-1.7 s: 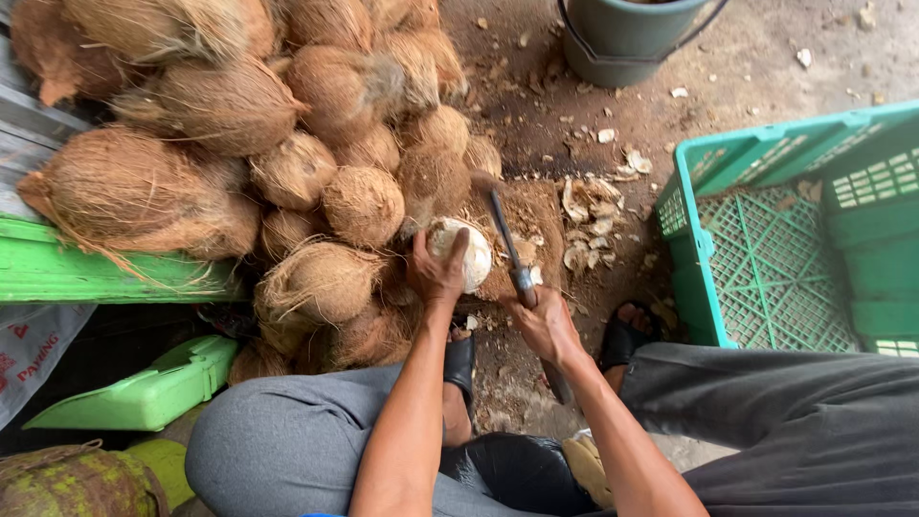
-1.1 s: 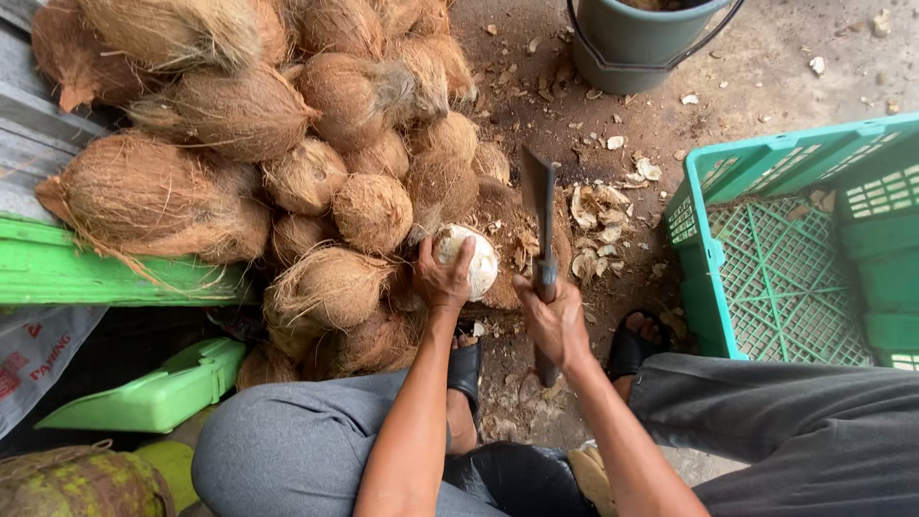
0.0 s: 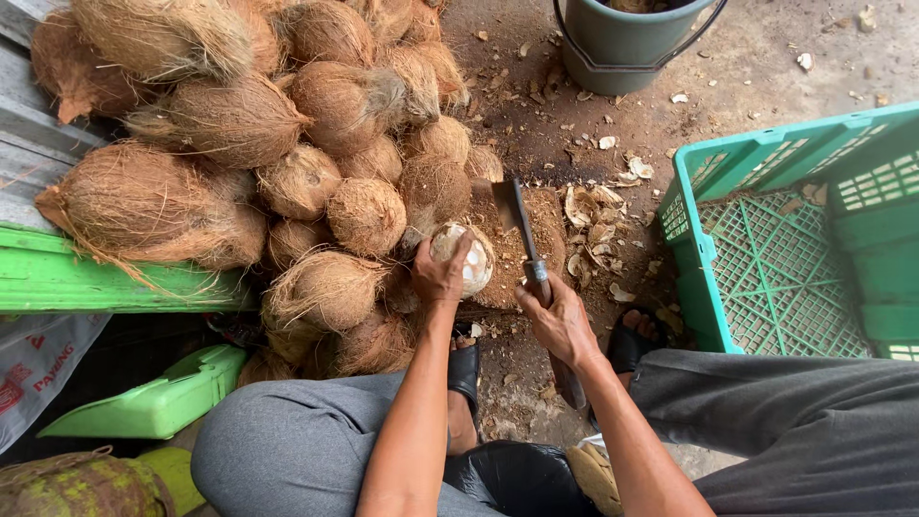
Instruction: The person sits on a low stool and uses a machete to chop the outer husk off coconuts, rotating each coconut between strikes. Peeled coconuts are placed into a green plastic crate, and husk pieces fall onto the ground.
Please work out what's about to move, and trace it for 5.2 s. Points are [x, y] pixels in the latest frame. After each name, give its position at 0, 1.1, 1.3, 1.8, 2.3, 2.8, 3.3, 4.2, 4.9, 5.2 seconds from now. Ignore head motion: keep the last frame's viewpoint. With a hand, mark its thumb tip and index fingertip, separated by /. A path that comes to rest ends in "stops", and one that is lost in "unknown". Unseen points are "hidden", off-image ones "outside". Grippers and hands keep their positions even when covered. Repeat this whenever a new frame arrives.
machete: [536, 270] [523, 271] [517, 288] [518, 286] [519, 287] [541, 275] [527, 281] [513, 295] [519, 300] [547, 269]
left hand: [457, 232]/[449, 230] [449, 234]/[444, 237] [452, 238]/[447, 240] [453, 238]/[446, 241] [449, 232]/[446, 235] [444, 232]/[441, 241] stops
right hand: [518, 289]/[527, 293] [509, 293]/[525, 315] [500, 303]/[514, 325] [519, 302]/[509, 313] [506, 300]/[515, 322] [522, 296]/[533, 314] [514, 301]/[531, 325] [504, 316]/[519, 333] [501, 315]/[501, 326] [520, 288]/[529, 311]

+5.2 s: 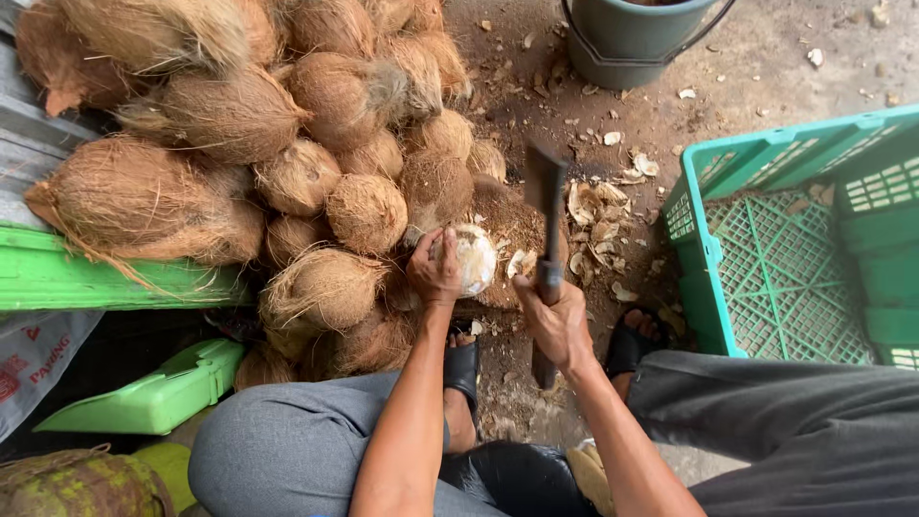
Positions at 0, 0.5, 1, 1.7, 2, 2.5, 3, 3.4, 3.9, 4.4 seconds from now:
machete: [549, 267] [544, 268] [540, 271] [540, 289] [544, 278] [531, 278] [515, 294] [508, 296] [526, 278] [516, 282]
left hand: [444, 234]/[442, 233] [451, 229]/[440, 228] [447, 230]/[424, 225] [448, 229]/[442, 233] [487, 235]/[410, 231] [467, 244]/[436, 234] [448, 231]/[429, 253] [454, 227]/[433, 246] [462, 232]/[443, 250] [461, 232]/[439, 247]
right hand: [521, 286]/[530, 309] [521, 289]/[537, 307] [522, 292]/[539, 313] [528, 309]/[537, 330] [526, 300]/[541, 318] [513, 298]/[533, 321] [509, 308]/[521, 323] [507, 314]/[516, 319] [520, 301]/[530, 324] [524, 308]/[518, 320]

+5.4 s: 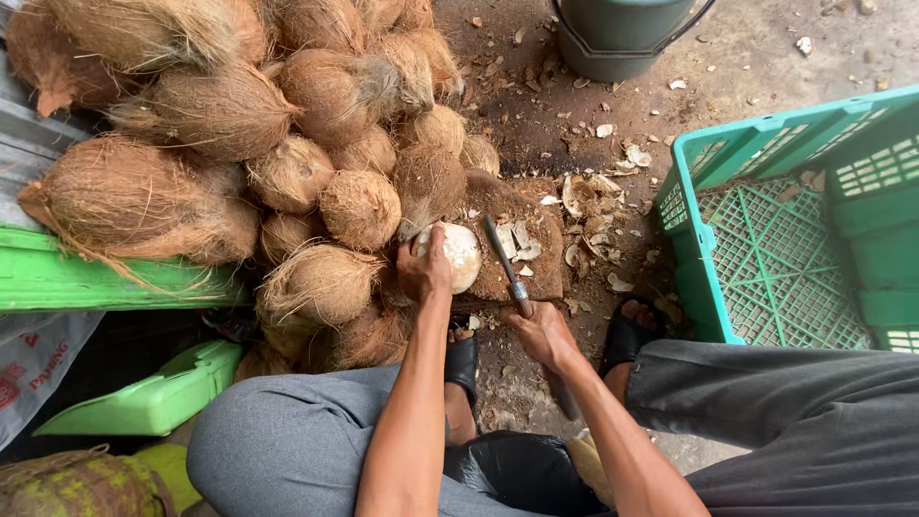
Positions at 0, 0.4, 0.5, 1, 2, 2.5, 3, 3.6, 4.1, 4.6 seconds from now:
machete: [517, 290] [505, 286] [505, 290] [513, 283] [519, 288] [513, 287] [510, 284] [530, 277] [515, 284] [516, 285]
left hand: [437, 230]/[416, 249] [447, 219]/[425, 244] [447, 216]/[427, 236] [447, 223]/[425, 242] [447, 227]/[428, 238] [458, 230]/[439, 219] [439, 222]/[435, 229] [442, 220]/[435, 251] [444, 222]/[437, 244] [456, 226]/[437, 237]
right hand: [508, 314]/[527, 331] [502, 302]/[511, 323] [502, 299]/[514, 325] [514, 309]/[509, 311] [510, 305]/[513, 318] [504, 304]/[522, 322] [500, 308]/[502, 309] [514, 295]/[516, 306] [500, 306]/[509, 323] [503, 308]/[511, 313]

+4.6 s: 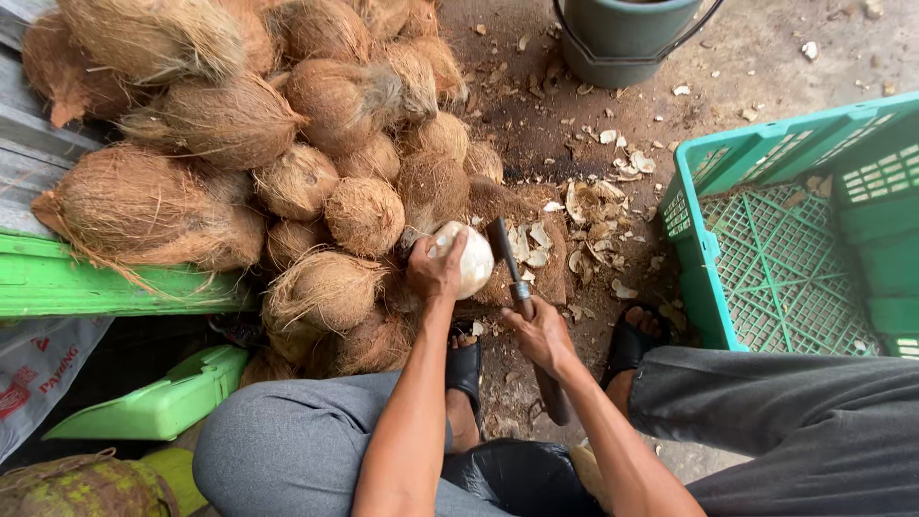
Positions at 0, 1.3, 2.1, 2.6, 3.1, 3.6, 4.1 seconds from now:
machete: [520, 290] [531, 273] [517, 283] [525, 283] [545, 268] [515, 292] [526, 286]
left hand: [460, 231]/[442, 242] [459, 228]/[448, 230] [455, 229]/[454, 237] [449, 231]/[450, 239] [462, 235]/[444, 238] [444, 227]/[418, 254] [442, 238]/[442, 259]
right hand: [507, 313]/[516, 318] [514, 293]/[516, 307] [510, 292]/[524, 318] [518, 298]/[523, 315] [525, 284]/[536, 303] [506, 307]/[514, 320] [513, 305]/[523, 325]

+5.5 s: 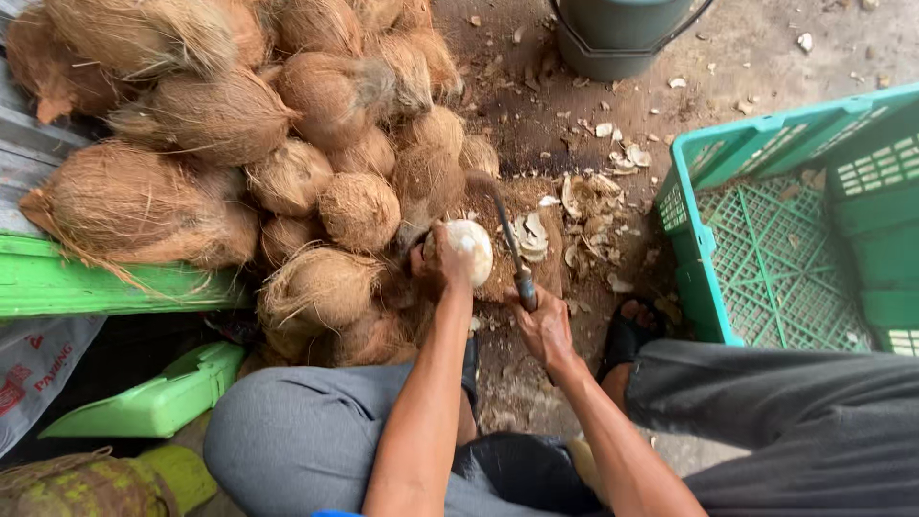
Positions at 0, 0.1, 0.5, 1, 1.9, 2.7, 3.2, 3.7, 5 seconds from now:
left hand: [435, 218]/[431, 237] [435, 219]/[429, 236] [442, 216]/[417, 226] [452, 226]/[439, 235] [447, 216]/[434, 227] [456, 215]/[412, 229] [455, 225]/[435, 232] [459, 216]/[439, 220] [466, 231]/[433, 231]
right hand: [511, 291]/[523, 310] [509, 301]/[517, 321] [504, 299]/[507, 318] [493, 292]/[499, 310] [502, 295]/[514, 315] [504, 296]/[508, 312] [507, 292]/[518, 312] stops

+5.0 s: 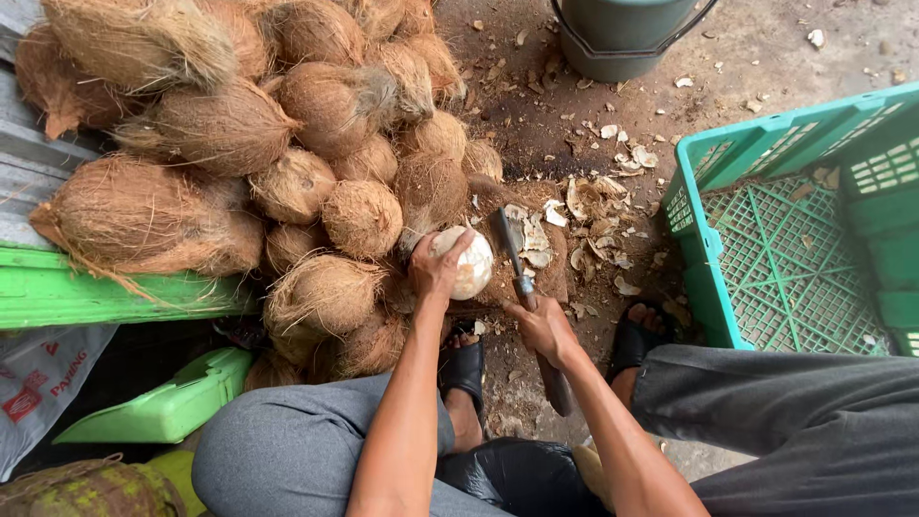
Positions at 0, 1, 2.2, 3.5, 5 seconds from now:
machete: [523, 283] [514, 291] [503, 294] [520, 283] [526, 274]
left hand: [471, 235]/[438, 235] [447, 228]/[423, 251] [439, 219]/[433, 234] [456, 230]/[442, 233] [474, 233]/[442, 226]
right hand: [508, 302]/[526, 316] [503, 305]/[514, 321] [506, 307]/[510, 325] [516, 298]/[510, 309] [511, 300]/[529, 315]

